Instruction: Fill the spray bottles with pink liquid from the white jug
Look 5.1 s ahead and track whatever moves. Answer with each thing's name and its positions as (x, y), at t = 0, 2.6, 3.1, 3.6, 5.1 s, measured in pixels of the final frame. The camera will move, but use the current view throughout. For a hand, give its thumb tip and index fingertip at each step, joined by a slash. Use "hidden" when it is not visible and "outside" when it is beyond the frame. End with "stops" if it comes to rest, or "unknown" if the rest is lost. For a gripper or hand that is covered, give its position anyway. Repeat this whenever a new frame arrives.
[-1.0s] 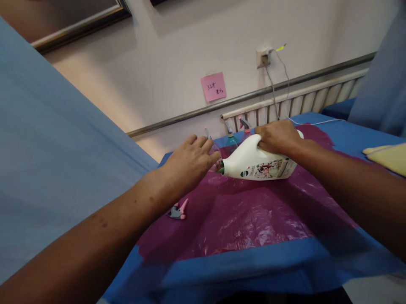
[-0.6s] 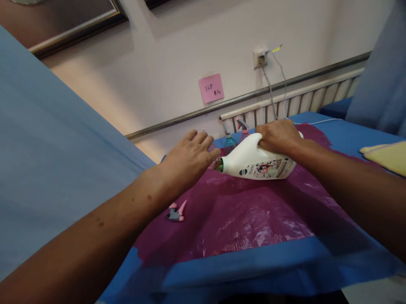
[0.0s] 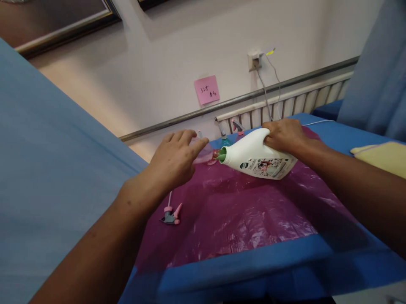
white detergent jug: (261, 157) (288, 148) stops
clear pink spray bottle body: (202, 153) hidden (226, 183) stops
pink and grey spray trigger head: (171, 216) (159, 192) (197, 142) (222, 163) (218, 163)
right hand: (261, 136)/(264, 135) (167, 178)/(155, 174) (185, 155)/(196, 145) (212, 174)/(219, 168) (214, 168)/(215, 158)

